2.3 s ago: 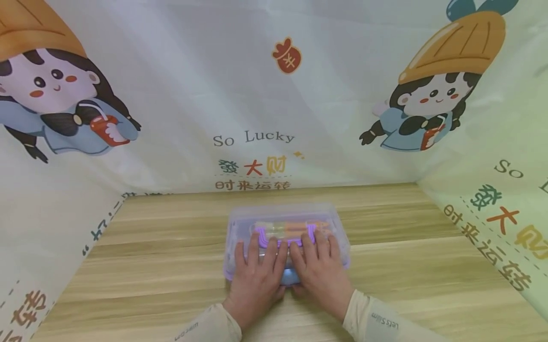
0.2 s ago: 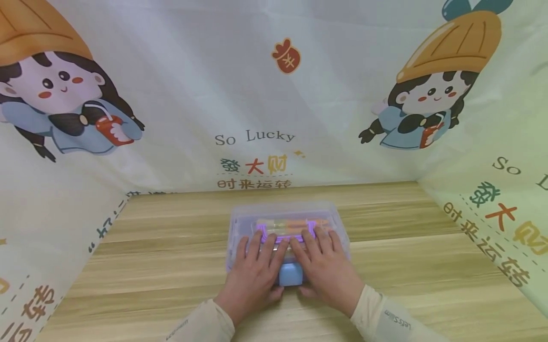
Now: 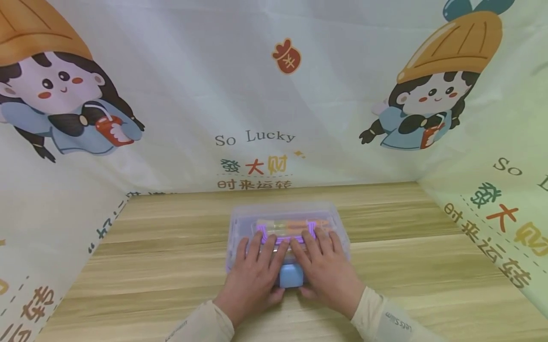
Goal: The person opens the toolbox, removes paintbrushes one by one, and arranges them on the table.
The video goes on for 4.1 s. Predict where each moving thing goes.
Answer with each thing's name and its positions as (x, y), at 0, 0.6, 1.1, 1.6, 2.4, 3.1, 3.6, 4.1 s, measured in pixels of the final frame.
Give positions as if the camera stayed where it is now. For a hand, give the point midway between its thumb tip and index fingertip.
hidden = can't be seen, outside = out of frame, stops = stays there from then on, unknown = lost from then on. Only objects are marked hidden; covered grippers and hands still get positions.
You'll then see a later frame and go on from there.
left hand: (278, 258) (278, 259) (279, 261) (279, 258) (279, 265) (275, 259) (261, 258) (267, 255)
right hand: (288, 259) (287, 260) (288, 259) (289, 255) (291, 264) (292, 261) (309, 247) (307, 245)

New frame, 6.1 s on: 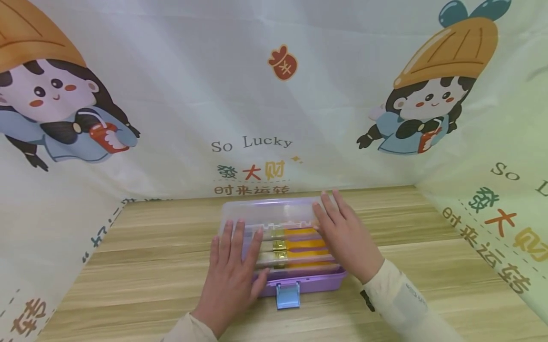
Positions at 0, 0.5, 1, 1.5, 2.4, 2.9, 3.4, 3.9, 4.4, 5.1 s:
purple toolbox with clear lid: (283, 250) (284, 247) (284, 243) stops
right hand: (306, 213) (303, 195) (301, 184) (295, 176) (281, 221) (281, 212) (280, 207) (278, 201) (276, 194) (275, 194)

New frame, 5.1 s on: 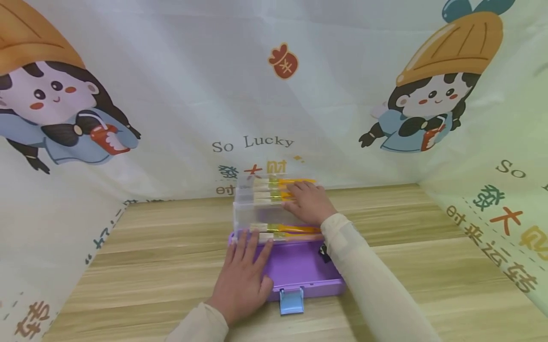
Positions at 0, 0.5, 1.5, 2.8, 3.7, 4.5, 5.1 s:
right hand: (277, 194) (271, 211) (272, 221) (272, 220) stops

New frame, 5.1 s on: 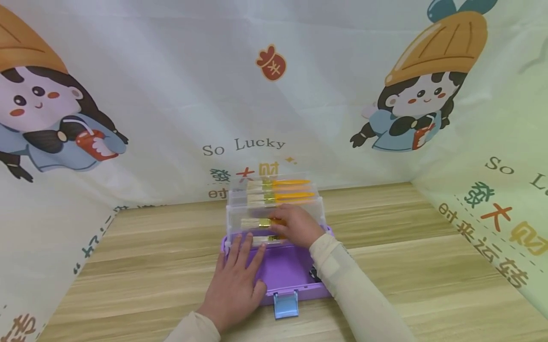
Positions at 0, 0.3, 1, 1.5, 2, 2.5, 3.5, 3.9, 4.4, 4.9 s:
orange-handled paintbrush: (275, 222) (275, 222) (297, 204) (341, 210) (359, 214) (366, 218) stops
right hand: (263, 220) (262, 220) (286, 203) (326, 207) (344, 212) (348, 214) (348, 217) (346, 217) (334, 203) (289, 211)

